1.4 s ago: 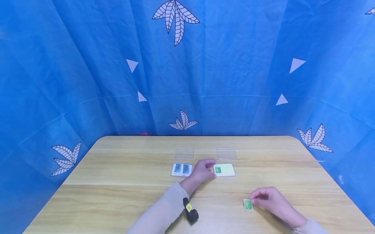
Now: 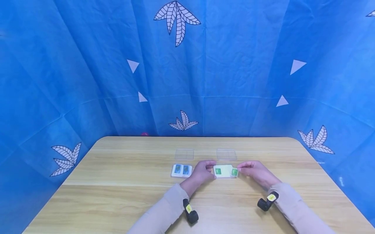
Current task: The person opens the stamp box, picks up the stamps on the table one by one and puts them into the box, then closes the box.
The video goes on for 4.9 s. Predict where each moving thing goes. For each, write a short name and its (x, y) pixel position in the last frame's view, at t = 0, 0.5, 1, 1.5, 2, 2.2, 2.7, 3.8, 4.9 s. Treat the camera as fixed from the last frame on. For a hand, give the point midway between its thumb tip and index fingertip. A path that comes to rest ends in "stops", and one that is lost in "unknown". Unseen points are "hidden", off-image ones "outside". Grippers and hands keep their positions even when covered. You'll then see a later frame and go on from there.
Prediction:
right hand: (236, 169) (233, 168) (230, 167) (230, 166) (231, 158) (231, 155) (228, 151) (226, 151) (229, 151)

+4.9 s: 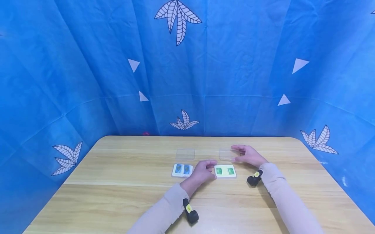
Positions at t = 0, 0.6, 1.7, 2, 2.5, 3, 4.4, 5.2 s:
clear plastic box lid: (229, 155) (231, 158) (225, 169) stops
right hand: (231, 153) (232, 159) (227, 170) (226, 170) (226, 170) (226, 170) (225, 172) (231, 171)

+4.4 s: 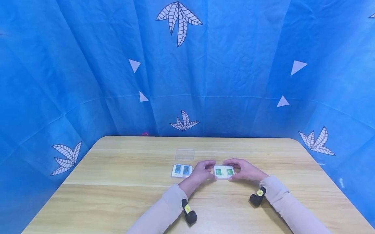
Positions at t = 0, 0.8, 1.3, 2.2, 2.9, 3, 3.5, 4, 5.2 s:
left hand: (214, 171) (213, 172) (213, 171) (214, 170) (204, 161) (201, 161) (183, 159) (175, 164) (172, 168)
right hand: (224, 172) (231, 172) (231, 172) (233, 169) (219, 159) (216, 158) (200, 154) (189, 152) (188, 154)

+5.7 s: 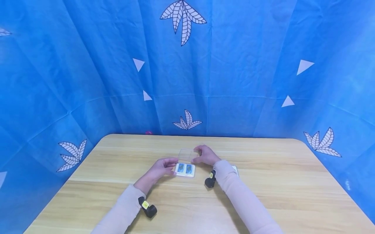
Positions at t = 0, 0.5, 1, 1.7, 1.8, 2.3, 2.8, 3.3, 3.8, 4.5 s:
clear plastic box lid: (188, 155) (189, 157) (186, 165) (186, 168) stops
right hand: (190, 157) (192, 157) (192, 163) (189, 169) (189, 170) (187, 170) (187, 172) (187, 173) (187, 172) (190, 170)

